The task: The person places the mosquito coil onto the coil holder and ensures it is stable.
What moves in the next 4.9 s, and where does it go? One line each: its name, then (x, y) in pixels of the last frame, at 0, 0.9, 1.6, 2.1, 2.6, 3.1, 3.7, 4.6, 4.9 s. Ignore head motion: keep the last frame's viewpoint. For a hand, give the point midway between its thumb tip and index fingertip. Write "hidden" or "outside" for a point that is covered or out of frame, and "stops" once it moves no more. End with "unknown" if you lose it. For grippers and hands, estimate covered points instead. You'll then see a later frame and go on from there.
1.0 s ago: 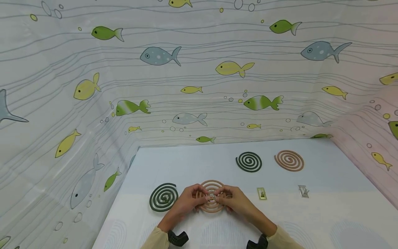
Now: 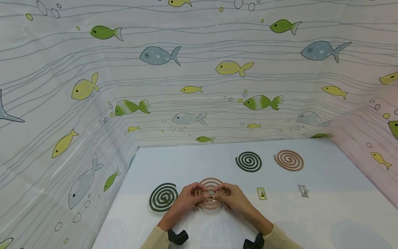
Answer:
left hand: (204, 195) (204, 195) (204, 195) (204, 196) (203, 196) (202, 192) (200, 188) (201, 175) (207, 172)
right hand: (210, 195) (211, 195) (211, 195) (211, 195) (211, 195) (214, 193) (217, 190) (223, 183) (227, 179)

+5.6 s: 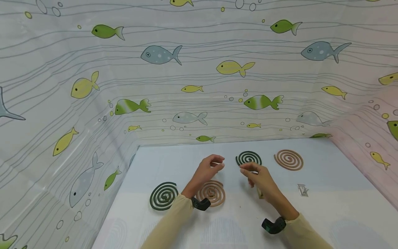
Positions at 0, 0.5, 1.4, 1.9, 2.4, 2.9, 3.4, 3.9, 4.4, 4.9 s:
green mosquito coil: (249, 161) (249, 161) (249, 161) (250, 160) (250, 162) (250, 162) (253, 161) (254, 161) (254, 163) (256, 167)
left hand: (221, 163) (231, 162) (239, 163) (239, 162) (240, 163) (243, 162) (245, 161) (245, 161) (247, 163) (248, 167)
right hand: (237, 170) (246, 164) (260, 161) (259, 160) (258, 159) (257, 159) (256, 159) (256, 159) (257, 162) (259, 165)

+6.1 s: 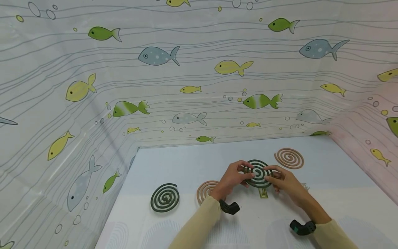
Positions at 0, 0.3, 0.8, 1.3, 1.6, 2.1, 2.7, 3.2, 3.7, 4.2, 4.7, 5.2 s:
green mosquito coil: (257, 174) (260, 176) (262, 182) (264, 185) (264, 187) (265, 190) (265, 193) stops
left hand: (251, 173) (252, 174) (256, 183) (255, 185) (257, 188) (257, 191) (257, 194) stops
right hand: (262, 175) (264, 175) (265, 179) (266, 182) (266, 183) (267, 187) stops

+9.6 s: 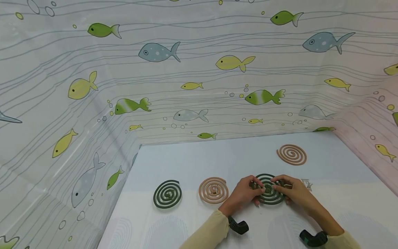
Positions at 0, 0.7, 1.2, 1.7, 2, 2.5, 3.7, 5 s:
left hand: (262, 191) (259, 187) (255, 182) (255, 174) (260, 171) (270, 164) (286, 158) (284, 154)
right hand: (268, 184) (271, 184) (276, 182) (281, 178) (284, 176) (289, 170) (305, 161) (306, 154)

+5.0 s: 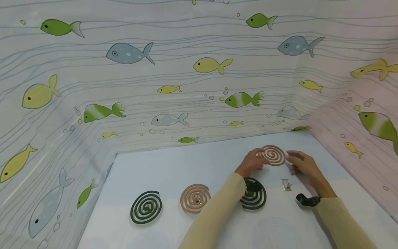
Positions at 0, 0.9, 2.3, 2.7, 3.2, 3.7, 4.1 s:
brown mosquito coil: (272, 155) (275, 157) (277, 158) (277, 159) (277, 161) (278, 165) (279, 169)
left hand: (264, 156) (263, 157) (267, 157) (268, 158) (271, 161) (272, 162) (272, 165)
right hand: (285, 155) (283, 153) (282, 153) (283, 155) (283, 157) (284, 162) (285, 166)

